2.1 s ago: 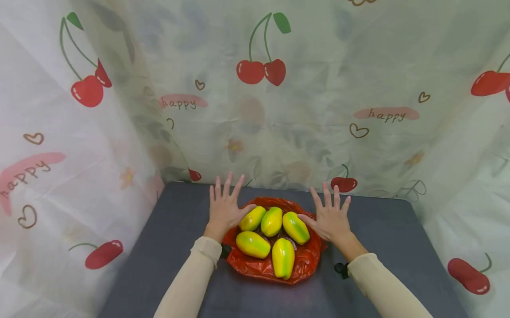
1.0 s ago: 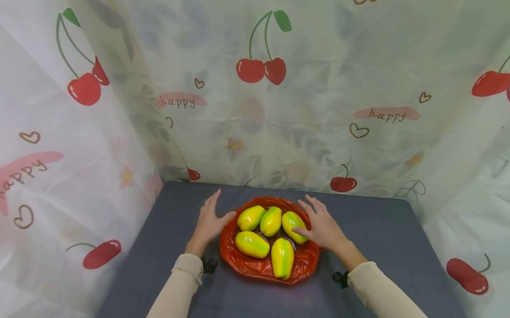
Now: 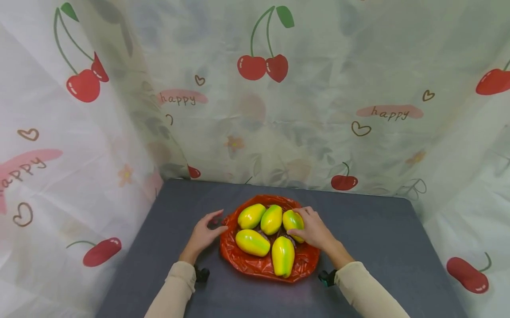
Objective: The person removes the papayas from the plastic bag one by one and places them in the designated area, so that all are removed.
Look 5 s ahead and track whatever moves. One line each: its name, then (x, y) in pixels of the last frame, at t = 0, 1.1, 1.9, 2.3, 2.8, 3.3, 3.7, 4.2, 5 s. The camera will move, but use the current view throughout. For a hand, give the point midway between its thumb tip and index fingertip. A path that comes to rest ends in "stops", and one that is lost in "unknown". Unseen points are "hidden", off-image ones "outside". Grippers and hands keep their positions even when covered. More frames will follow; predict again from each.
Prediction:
yellow-green papaya: (294, 225) (295, 226) (300, 216) (313, 212) (330, 208) (341, 209) (344, 211) (342, 211) (338, 211)
right hand: (289, 218) (289, 220) (299, 210) (313, 205) (331, 201) (341, 202) (343, 204) (344, 204) (332, 204)

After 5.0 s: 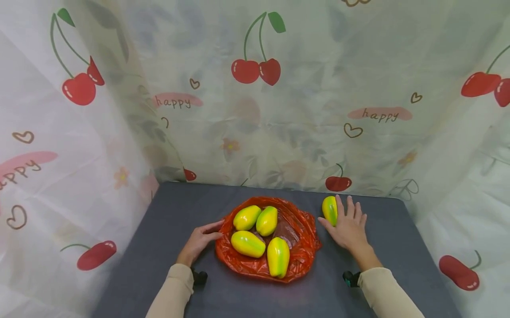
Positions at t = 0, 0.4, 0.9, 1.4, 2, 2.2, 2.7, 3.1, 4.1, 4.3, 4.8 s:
yellow-green papaya: (278, 257) (278, 257) (278, 257) (278, 257) (278, 257) (278, 257) (276, 259) (278, 251) (302, 221) (308, 217) (322, 211)
right hand: (327, 205) (312, 210) (291, 221) (275, 237) (270, 246) (269, 247) (268, 247) (272, 240) (299, 213) (304, 209) (318, 203)

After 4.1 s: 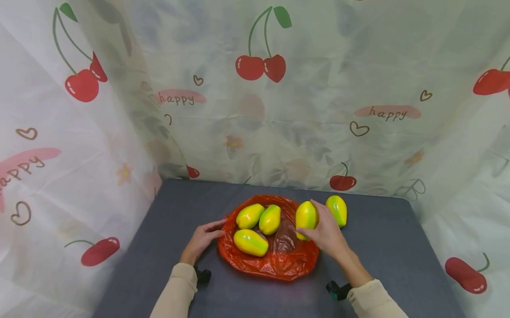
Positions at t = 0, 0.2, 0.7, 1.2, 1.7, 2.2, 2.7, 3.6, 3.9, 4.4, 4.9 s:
yellow-green papaya: (306, 220) (312, 217) (326, 211) (347, 203) (356, 205) (361, 210) (360, 211) stops
right hand: (302, 213) (308, 209) (322, 202) (343, 196) (353, 198) (357, 202) unknown

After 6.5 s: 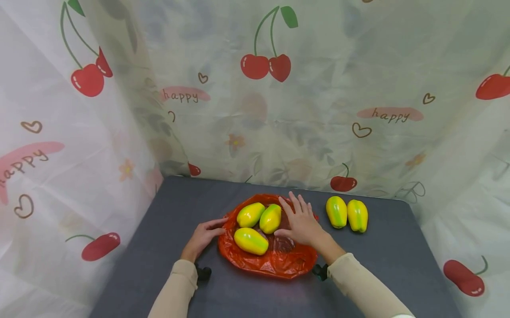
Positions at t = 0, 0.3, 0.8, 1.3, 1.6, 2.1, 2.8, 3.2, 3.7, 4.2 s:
yellow-green papaya: (270, 219) (270, 219) (270, 219) (270, 219) (270, 220) (271, 224) (276, 222) (280, 218) (293, 219) (310, 222)
right hand: (277, 212) (272, 215) (267, 217) (266, 219) (266, 219) (267, 221) (270, 218) (275, 214) (287, 215) (304, 217)

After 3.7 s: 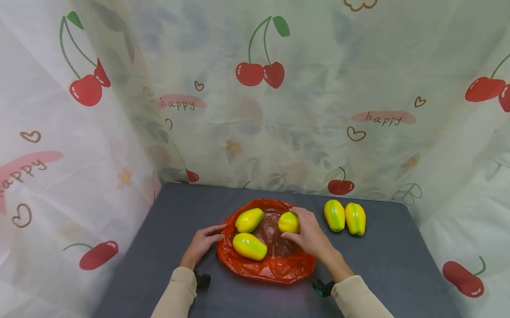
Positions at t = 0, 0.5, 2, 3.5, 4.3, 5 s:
yellow-green papaya: (291, 223) (308, 226) (344, 245) (346, 245) stops
right hand: (285, 220) (301, 221) (336, 239) (336, 239) (333, 226) (312, 222)

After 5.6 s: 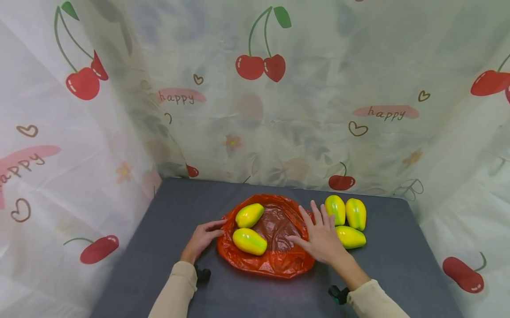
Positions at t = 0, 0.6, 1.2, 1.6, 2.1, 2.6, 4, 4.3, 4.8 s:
yellow-green papaya: (249, 241) (249, 241) (249, 241) (249, 241) (249, 240) (249, 241) (255, 234) (260, 232) (273, 228)
right hand: (293, 220) (274, 223) (256, 227) (250, 232) (245, 234) (247, 235) (255, 229) (260, 225) (272, 221)

